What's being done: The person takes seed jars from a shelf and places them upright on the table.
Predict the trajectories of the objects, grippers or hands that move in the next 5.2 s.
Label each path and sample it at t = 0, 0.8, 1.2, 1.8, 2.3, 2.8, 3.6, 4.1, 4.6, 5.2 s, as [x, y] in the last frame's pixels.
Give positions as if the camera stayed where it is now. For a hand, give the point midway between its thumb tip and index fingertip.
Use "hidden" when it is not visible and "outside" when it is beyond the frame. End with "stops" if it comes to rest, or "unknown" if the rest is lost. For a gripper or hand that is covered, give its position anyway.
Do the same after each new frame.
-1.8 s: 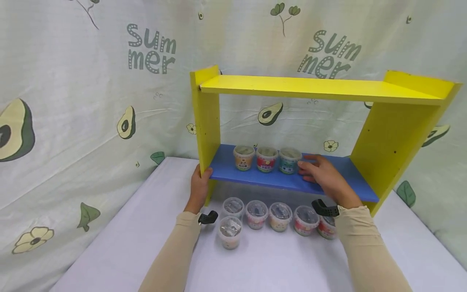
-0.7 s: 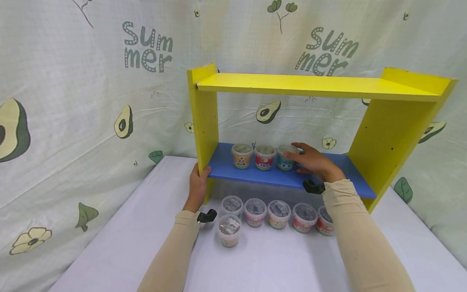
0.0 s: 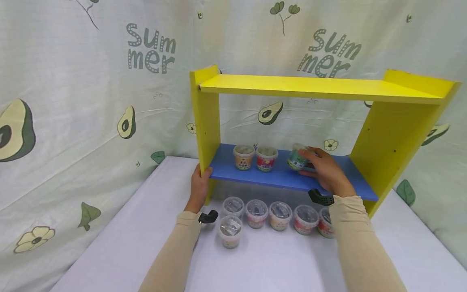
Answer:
teal-label seed jar: [299, 157] [301, 163] [301, 167] [299, 176] [286, 195] [271, 212] [258, 231] [257, 236] stops
right hand: [307, 148] [310, 154] [309, 159] [306, 169] [291, 189] [274, 206] [260, 225] [258, 231] stops

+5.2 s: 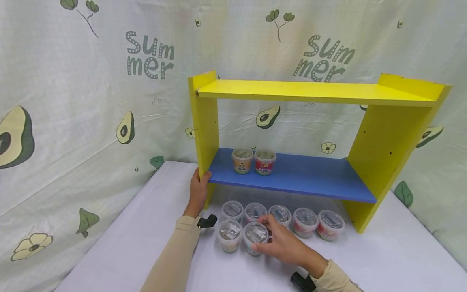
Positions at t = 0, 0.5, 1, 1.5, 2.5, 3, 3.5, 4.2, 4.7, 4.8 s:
right hand: [257, 235] [256, 234] [258, 233] [257, 233] [271, 217] [278, 209] [286, 183] [285, 165] [279, 159] [277, 158]

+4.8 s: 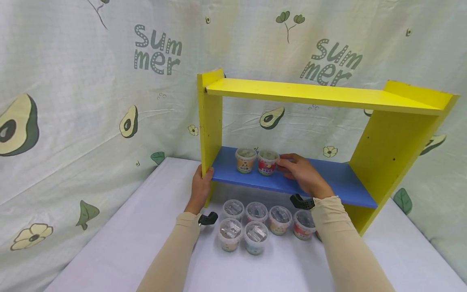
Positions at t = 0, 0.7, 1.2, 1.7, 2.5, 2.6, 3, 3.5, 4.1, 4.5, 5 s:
red-label seed jar: [268, 163] [267, 163] [268, 162] [269, 163] [271, 166] [272, 165] [281, 164] [288, 169] [288, 190] [287, 199] [289, 208]
right hand: [281, 159] [276, 155] [273, 155] [273, 156] [275, 159] [277, 158] [287, 158] [295, 166] [295, 187] [293, 198] [294, 203]

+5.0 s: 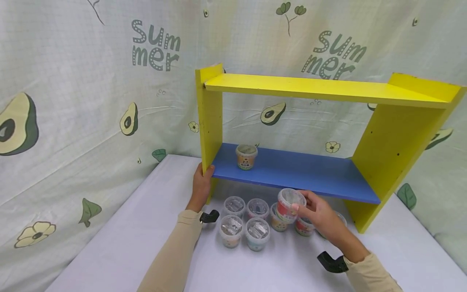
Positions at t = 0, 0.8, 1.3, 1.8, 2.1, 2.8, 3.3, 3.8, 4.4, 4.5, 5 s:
red-label seed jar: [290, 206] [289, 219] [291, 224] [288, 234] [286, 238] stops
right hand: [296, 201] [294, 214] [295, 219] [291, 233] [289, 237] [288, 237] [287, 235] [290, 232] [294, 213] [293, 205] [282, 168]

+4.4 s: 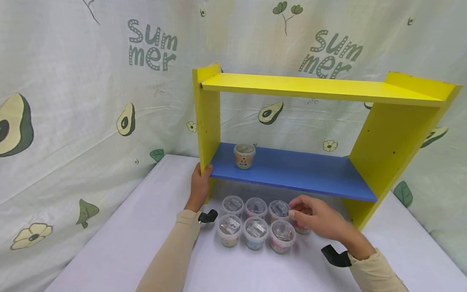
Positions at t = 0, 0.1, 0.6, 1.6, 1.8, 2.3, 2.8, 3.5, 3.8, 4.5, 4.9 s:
orange-label seed jar: [244, 156] [244, 156] [244, 156] [244, 156] [244, 156] [247, 157] [254, 157] [269, 157] [278, 160] [292, 170] [296, 177]
right hand: [292, 212] [291, 204] [279, 167] [254, 151] [250, 149] [250, 151] [256, 151] [270, 152] [280, 155] [295, 168] [301, 175]

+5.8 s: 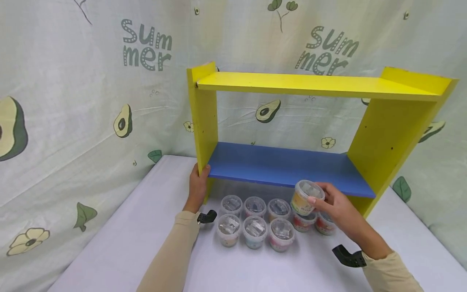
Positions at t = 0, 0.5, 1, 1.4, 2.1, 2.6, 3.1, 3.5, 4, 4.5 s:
orange-label seed jar: [307, 198] [314, 213] [316, 227] [314, 234] [310, 240] [309, 240] stops
right hand: [314, 193] [320, 208] [321, 222] [320, 231] [315, 239] stops

